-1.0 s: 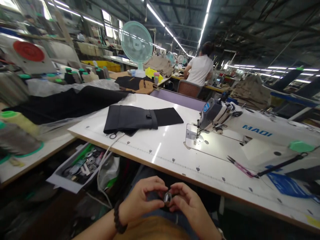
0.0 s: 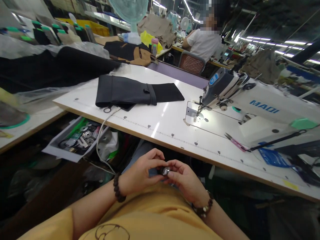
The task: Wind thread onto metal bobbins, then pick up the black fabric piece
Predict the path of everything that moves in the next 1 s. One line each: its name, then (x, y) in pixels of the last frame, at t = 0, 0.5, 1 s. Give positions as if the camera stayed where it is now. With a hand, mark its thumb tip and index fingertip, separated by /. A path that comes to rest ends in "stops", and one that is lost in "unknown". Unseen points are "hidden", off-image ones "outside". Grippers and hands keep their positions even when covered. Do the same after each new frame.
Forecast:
metal bobbin case: (166, 172) (162, 169) (159, 167)
left hand: (164, 174)/(171, 167) (160, 175)/(166, 165) (158, 173)/(161, 162)

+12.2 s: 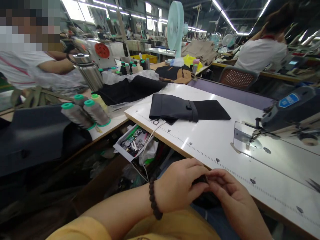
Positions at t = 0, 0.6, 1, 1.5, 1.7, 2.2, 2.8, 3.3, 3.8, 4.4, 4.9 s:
metal bobbin case: hidden (202, 174) (205, 176) (205, 178) (203, 179) (201, 180) (196, 176) (195, 173) (197, 169) (200, 173) (201, 180)
metal bobbin with black thread: hidden (201, 170) (205, 171) (203, 174) (202, 174) (200, 176) (195, 171) (193, 169) hidden hidden hidden
left hand: (210, 186)/(215, 178) (203, 178)/(201, 168) (205, 177)/(204, 169) (201, 178)/(204, 171) (199, 177)/(203, 172) (197, 177)/(201, 173) (192, 172)/(196, 170) (190, 170)/(192, 167) (196, 170)/(198, 158) (202, 178)/(200, 167) (203, 188)/(204, 175)
right hand: (210, 182)/(207, 176) (210, 183)/(206, 183) (215, 191)/(211, 195) (219, 191)/(216, 195) (221, 191)/(218, 195) (222, 193)/(219, 197) (222, 196)/(218, 202) (221, 198)/(217, 205) (217, 199)/(214, 206) (224, 204)/(221, 212) (230, 193)/(230, 197)

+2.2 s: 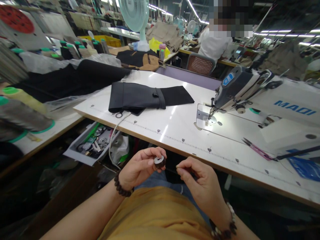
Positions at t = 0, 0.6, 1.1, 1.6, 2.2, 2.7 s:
metal bobbin case: (160, 164) (155, 161) (154, 159) (158, 154) (162, 157) (163, 163)
metal bobbin with black thread: (159, 160) (154, 157) (152, 156) hidden hidden hidden
left hand: (156, 162)/(160, 157) (151, 159)/(155, 156) (149, 157)/(152, 154) (156, 156)/(160, 144) (163, 161)/(163, 152) (163, 170)/(167, 158)
right hand: (180, 169)/(177, 173) (180, 171)/(178, 178) (179, 173)/(176, 180) (176, 176)/(173, 182) (180, 178)/(178, 185) (187, 167)/(186, 170)

